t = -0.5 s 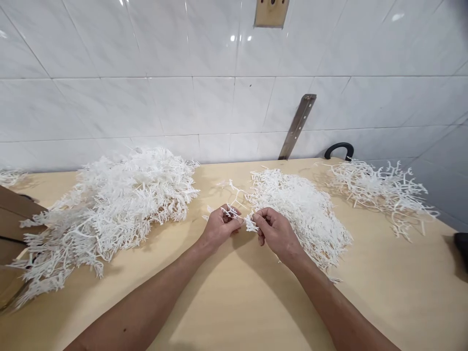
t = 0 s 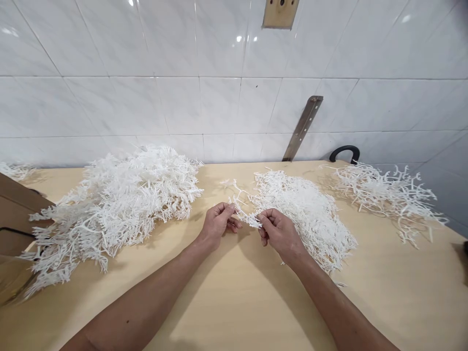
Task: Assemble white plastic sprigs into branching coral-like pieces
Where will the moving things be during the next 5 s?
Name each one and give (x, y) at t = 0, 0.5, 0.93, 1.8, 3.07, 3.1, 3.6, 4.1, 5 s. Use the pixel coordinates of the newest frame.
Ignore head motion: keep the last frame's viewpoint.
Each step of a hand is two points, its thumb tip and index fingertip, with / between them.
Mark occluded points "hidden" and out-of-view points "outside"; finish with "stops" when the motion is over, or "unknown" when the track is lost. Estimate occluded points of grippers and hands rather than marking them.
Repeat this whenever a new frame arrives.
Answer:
white plastic branching sprig: (244, 216) (246, 219) (243, 218) (243, 222) stops
left hand: (239, 203)/(237, 214) (242, 206)/(238, 217) (252, 218)/(249, 222) (252, 219)/(240, 229) (254, 226)/(245, 235) (254, 227)/(245, 235) (255, 227)/(248, 234) (252, 221)/(245, 231) (253, 222)/(245, 231)
right hand: (257, 214)/(260, 222) (258, 213)/(259, 221) (254, 215)/(257, 222) (256, 218)/(256, 223) (255, 223)/(254, 231) (255, 224)/(254, 231) (274, 215)/(273, 220) (252, 222)/(248, 226) (279, 211)/(280, 216)

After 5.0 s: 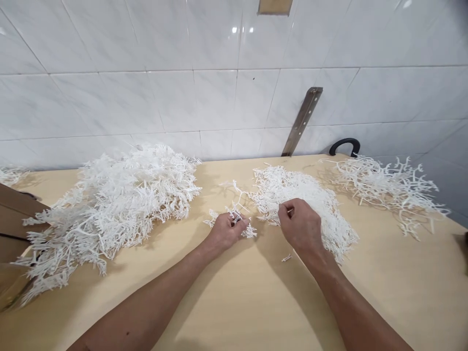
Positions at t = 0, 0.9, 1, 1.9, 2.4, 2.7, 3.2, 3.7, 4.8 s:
right hand: (279, 207)/(280, 212) (252, 224)/(249, 227) (252, 226)/(249, 229) (287, 205)/(288, 205) (251, 223)/(247, 223) (251, 226)/(251, 230) (253, 226)/(251, 234) (261, 221)/(262, 230) (252, 225)/(253, 231)

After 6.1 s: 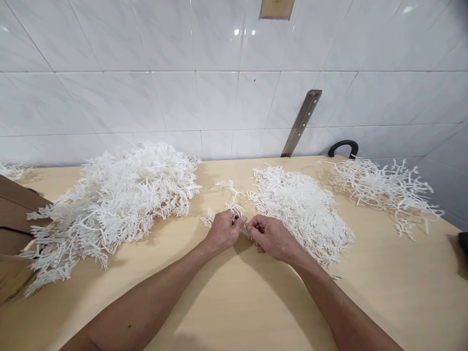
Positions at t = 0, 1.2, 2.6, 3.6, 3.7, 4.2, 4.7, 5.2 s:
left hand: (245, 218)/(237, 228) (247, 216)/(240, 226) (242, 215)/(232, 226) (246, 218)/(237, 227) (246, 218)/(237, 228) (246, 218)/(237, 229) (235, 199)/(235, 210) (242, 204)/(240, 210)
right hand: (250, 229)/(251, 235) (250, 229)/(250, 235) (249, 223)/(250, 228) (252, 218)/(252, 225) (251, 221)/(251, 228) (254, 225)/(253, 229) (254, 229)/(249, 233) (260, 211)/(259, 214)

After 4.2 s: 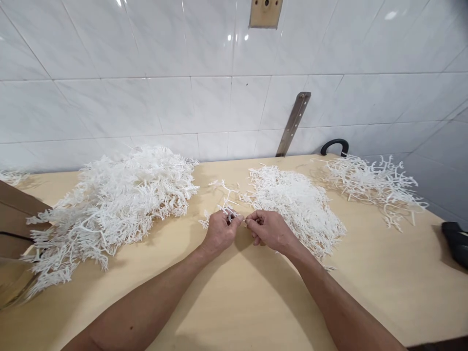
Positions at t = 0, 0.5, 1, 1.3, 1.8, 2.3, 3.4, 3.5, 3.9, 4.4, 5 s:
left hand: (242, 215)/(233, 226) (231, 198)/(231, 209) (238, 202)/(236, 208) (234, 199)/(233, 209) (239, 206)/(235, 208) (237, 200)/(239, 212) (241, 204)/(233, 215) (241, 204)/(233, 215) (241, 203)/(232, 218) (242, 205)/(235, 222) (247, 210)/(236, 223)
right hand: (250, 222)/(249, 226) (250, 226)/(245, 230) (255, 209)/(255, 211) (247, 220)/(241, 213) (248, 210)/(246, 216) (252, 208)/(247, 208) (250, 211)/(249, 209) (251, 210)/(249, 206) (251, 209)/(251, 218) (249, 212)/(250, 217) (253, 209)/(254, 220)

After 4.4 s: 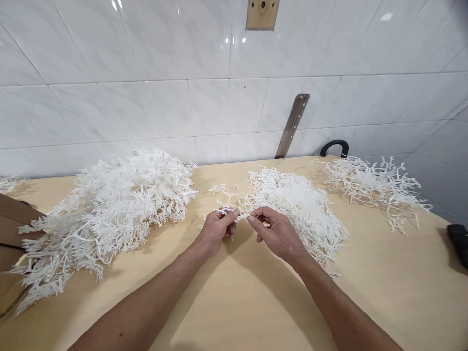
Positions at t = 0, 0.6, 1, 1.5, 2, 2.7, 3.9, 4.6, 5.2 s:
left hand: (242, 211)/(235, 228) (247, 217)/(236, 230) (249, 216)/(237, 228) (253, 216)/(234, 227) (248, 213)/(235, 225) (242, 208)/(236, 225) (249, 217)/(235, 228) (244, 213)/(237, 226) (244, 212)/(241, 225)
right hand: (249, 218)/(250, 223) (253, 215)/(254, 227) (252, 216)/(250, 223) (254, 215)/(252, 221) (251, 217)/(249, 221) (250, 218)/(249, 223) (276, 209)/(279, 213) (251, 215)/(248, 215) (252, 214)/(251, 212)

